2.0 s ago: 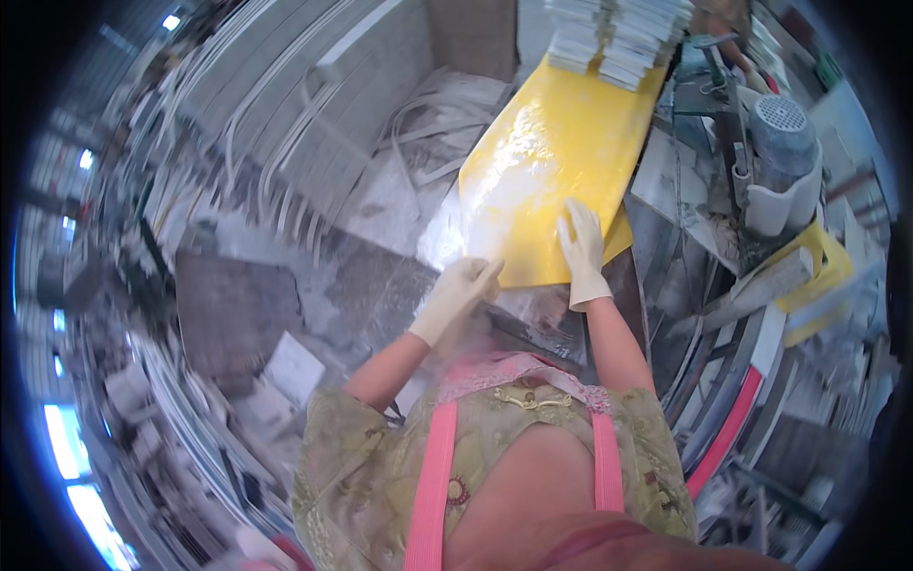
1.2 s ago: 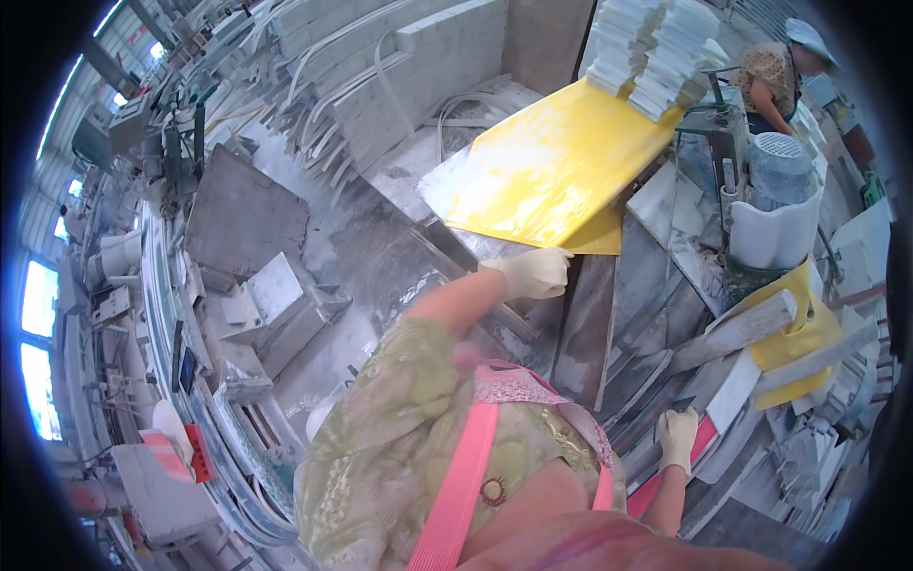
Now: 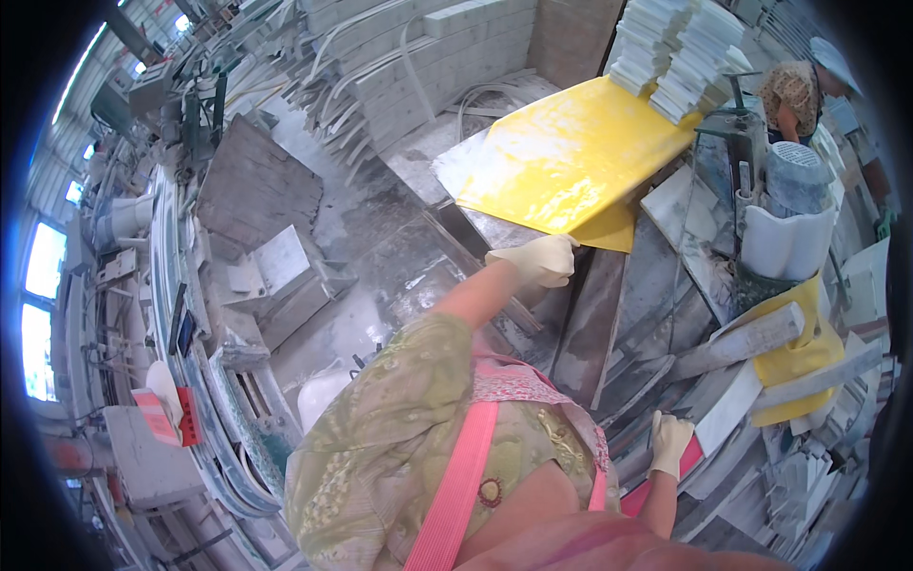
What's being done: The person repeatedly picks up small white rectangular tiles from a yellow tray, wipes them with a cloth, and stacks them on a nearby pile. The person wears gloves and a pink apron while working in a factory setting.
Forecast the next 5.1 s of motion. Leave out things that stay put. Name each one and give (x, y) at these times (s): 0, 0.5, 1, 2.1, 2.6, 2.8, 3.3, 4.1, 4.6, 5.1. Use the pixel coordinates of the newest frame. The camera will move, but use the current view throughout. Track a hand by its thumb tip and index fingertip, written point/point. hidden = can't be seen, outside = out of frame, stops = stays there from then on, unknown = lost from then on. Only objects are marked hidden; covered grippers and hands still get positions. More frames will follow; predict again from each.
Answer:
right hand: (659, 413)/(664, 424) (660, 414)/(663, 423) (660, 414)/(662, 426) (660, 414)/(663, 427) (664, 413)/(668, 424) (683, 410)/(705, 404) (684, 422)/(709, 427) (676, 426)/(703, 432) (669, 431)/(699, 436) (663, 431)/(694, 436)

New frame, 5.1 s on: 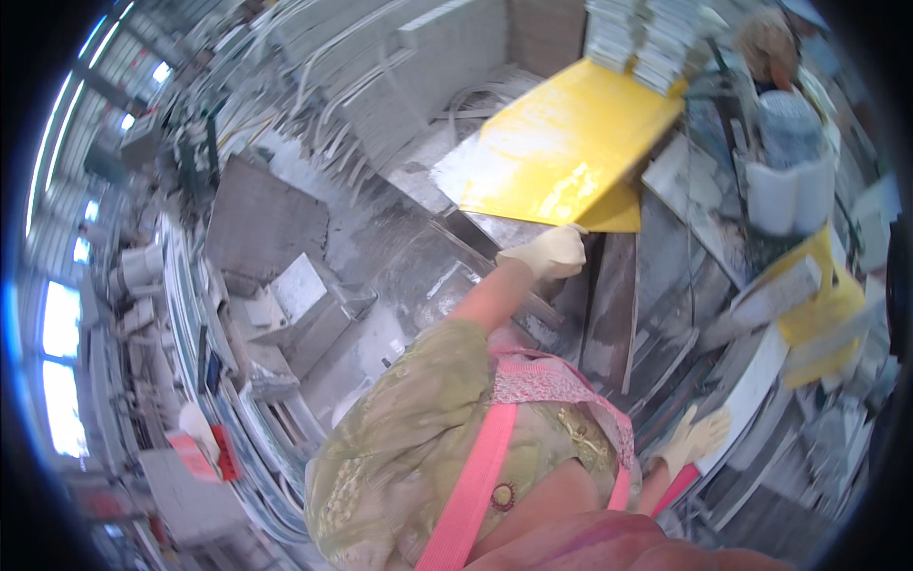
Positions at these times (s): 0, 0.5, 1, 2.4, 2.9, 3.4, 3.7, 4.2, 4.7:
stack of white square tiles: hidden (701, 455) hidden (623, 235) (532, 191) (524, 183) (514, 183) (535, 186) (528, 184)
left hand: (570, 268)/(562, 263) (572, 262)/(559, 253) (566, 263)/(556, 259) (581, 215)/(578, 214) (553, 176)/(539, 169) (533, 173)/(524, 159) (538, 177)/(523, 162) (541, 183)/(531, 166) (543, 172)/(532, 164)
right hand: (696, 406)/(728, 407) (690, 451)/(719, 442) (696, 448)/(715, 441) (629, 234)/(635, 231) (551, 234)/(571, 207) (754, 360)/(769, 363) (752, 337)/(773, 334) (735, 379)/(753, 371) (666, 466)/(706, 443)

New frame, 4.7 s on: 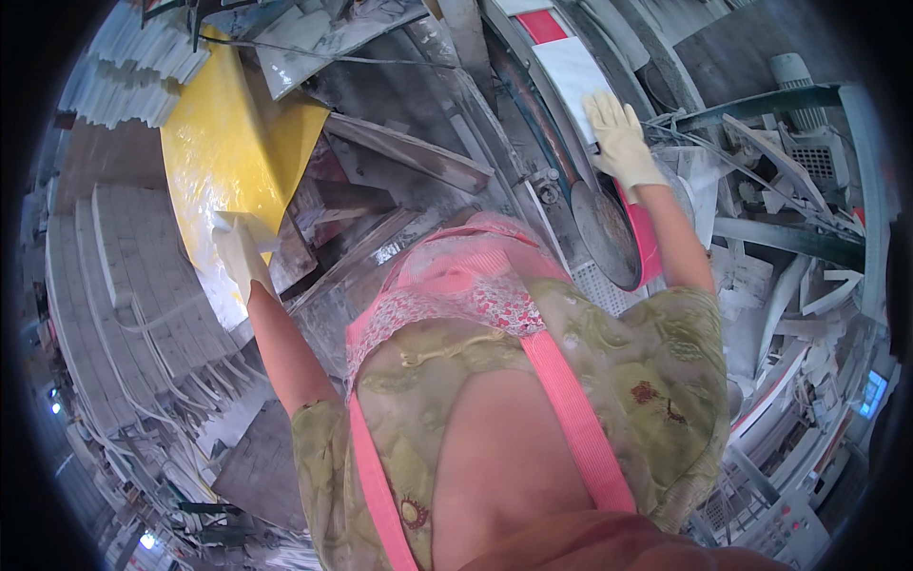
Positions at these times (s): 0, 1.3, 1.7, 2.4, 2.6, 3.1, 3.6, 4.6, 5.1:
white square tile: (595, 121) (567, 61) (384, 85) hidden hidden hidden hidden hidden hidden
right hand: (597, 148)/(589, 97) (565, 76)/(573, 50) (380, 78)/(394, 72) (290, 220)/(279, 186) (384, 117)/(379, 102) (529, 75)/(518, 71) (339, 177)/(331, 153) (266, 250)/(223, 219) (281, 249)/(237, 212)

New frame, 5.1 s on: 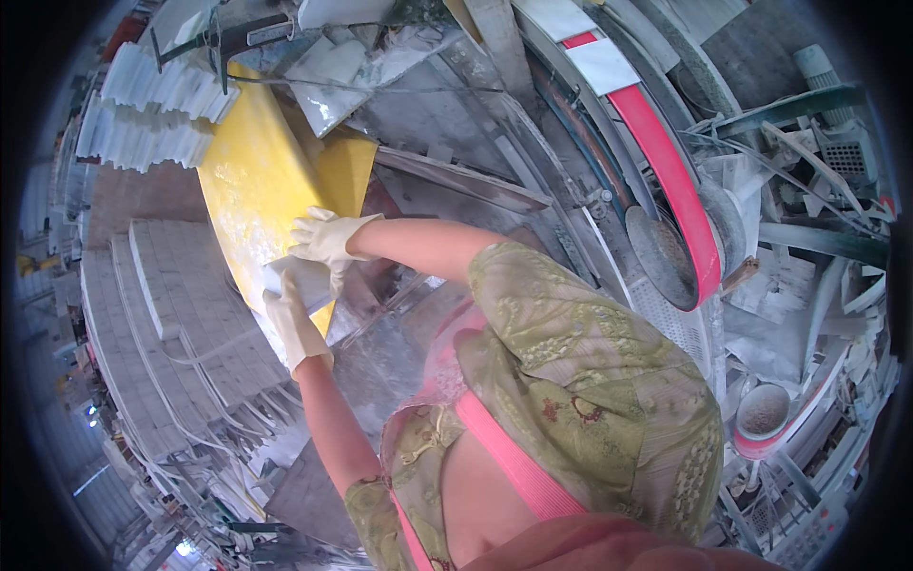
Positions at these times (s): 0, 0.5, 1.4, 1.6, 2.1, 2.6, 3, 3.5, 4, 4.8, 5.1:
stack of white square tiles: (300, 281) (292, 283) (297, 281) (297, 285) (297, 289) (299, 281) (300, 275) (313, 266) (309, 268) (301, 281) (294, 271)
white square tile: (603, 67) (603, 67) (610, 84) hidden hidden hidden (662, 185) (651, 136) (647, 130) (292, 250) hidden
left hand: (284, 271)/(280, 275) (286, 271)/(279, 274) (280, 272)/(277, 271) (276, 272)/(271, 276) (278, 279)/(274, 281) (279, 271)/(277, 269) (280, 266)/(280, 260) (297, 255)/(288, 266) (295, 258)/(289, 270) (281, 260)/(283, 255) (293, 258)/(283, 270)
right hand: (342, 289)/(291, 253) (325, 289)/(277, 261) (586, 55)/(592, 39) (540, 30)/(553, 11) (528, 36)/(538, 9) (593, 103)/(597, 71) (673, 211)/(671, 165) (673, 165)/(677, 135) (658, 142)/(646, 104) (296, 274)/(297, 244) (323, 309)/(306, 274)

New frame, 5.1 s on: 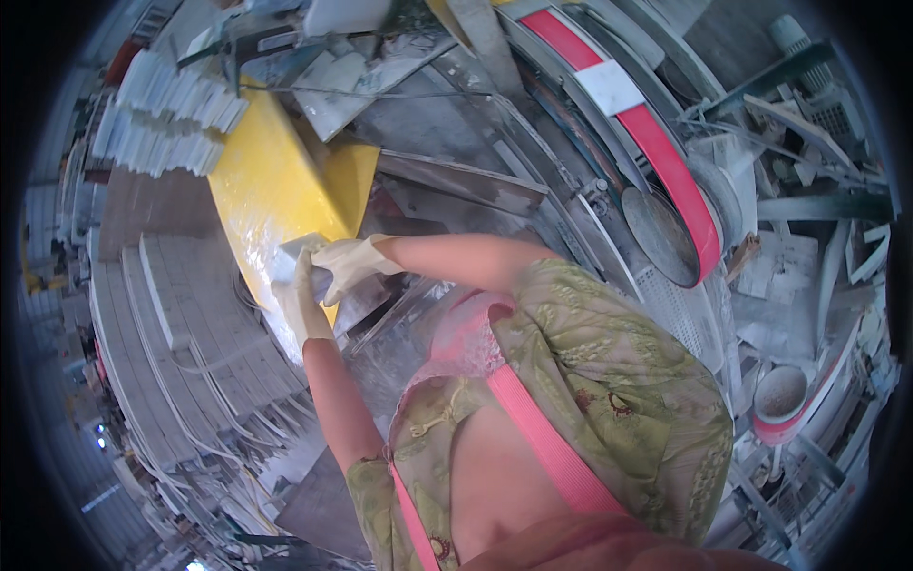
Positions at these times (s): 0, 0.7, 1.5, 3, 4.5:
stack of white square tiles: (302, 264) (313, 262) (315, 253) (329, 290) (320, 280)
left hand: (302, 251)/(292, 267) (305, 253)/(290, 271) (297, 246)/(309, 272) (319, 301)/(331, 294) (306, 290)/(311, 310)
right hand: (331, 298)/(314, 267) (610, 98)/(604, 78) (325, 286)/(317, 229) (443, 164)/(443, 151) (629, 106)/(589, 57)

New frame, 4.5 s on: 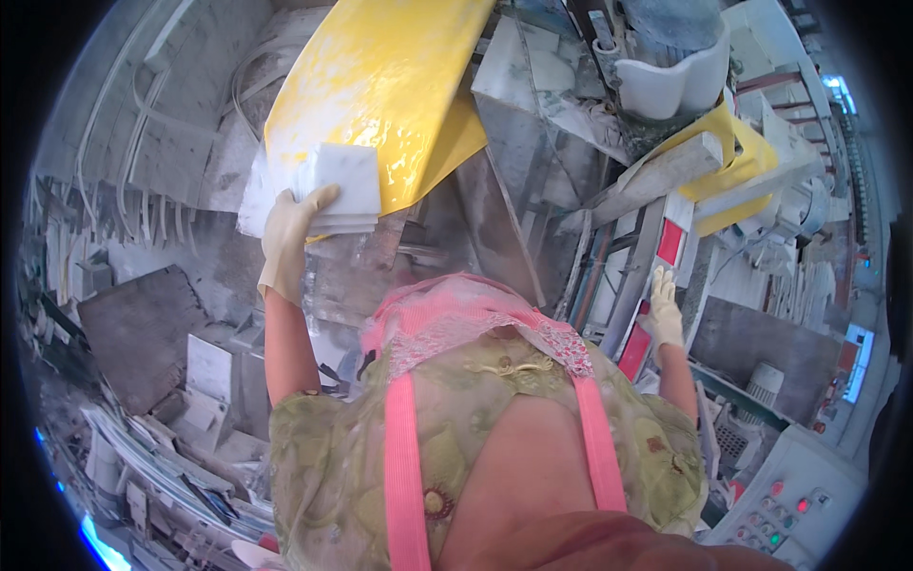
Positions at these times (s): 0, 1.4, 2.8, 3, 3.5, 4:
stack of white square tiles: (344, 187) (339, 212) (362, 139) (365, 144) (358, 139) (347, 150)
left hand: (331, 188)/(304, 195) (329, 214)/(296, 212) (373, 163)/(314, 145) (375, 166)/(324, 141) (382, 140)/(324, 107) (372, 184)/(329, 155)
right hand: (640, 315)/(661, 268) (592, 34)/(592, 46) (374, 180)/(373, 203) (401, 92)/(400, 91) (364, 117)/(354, 111) (353, 118)/(338, 112)

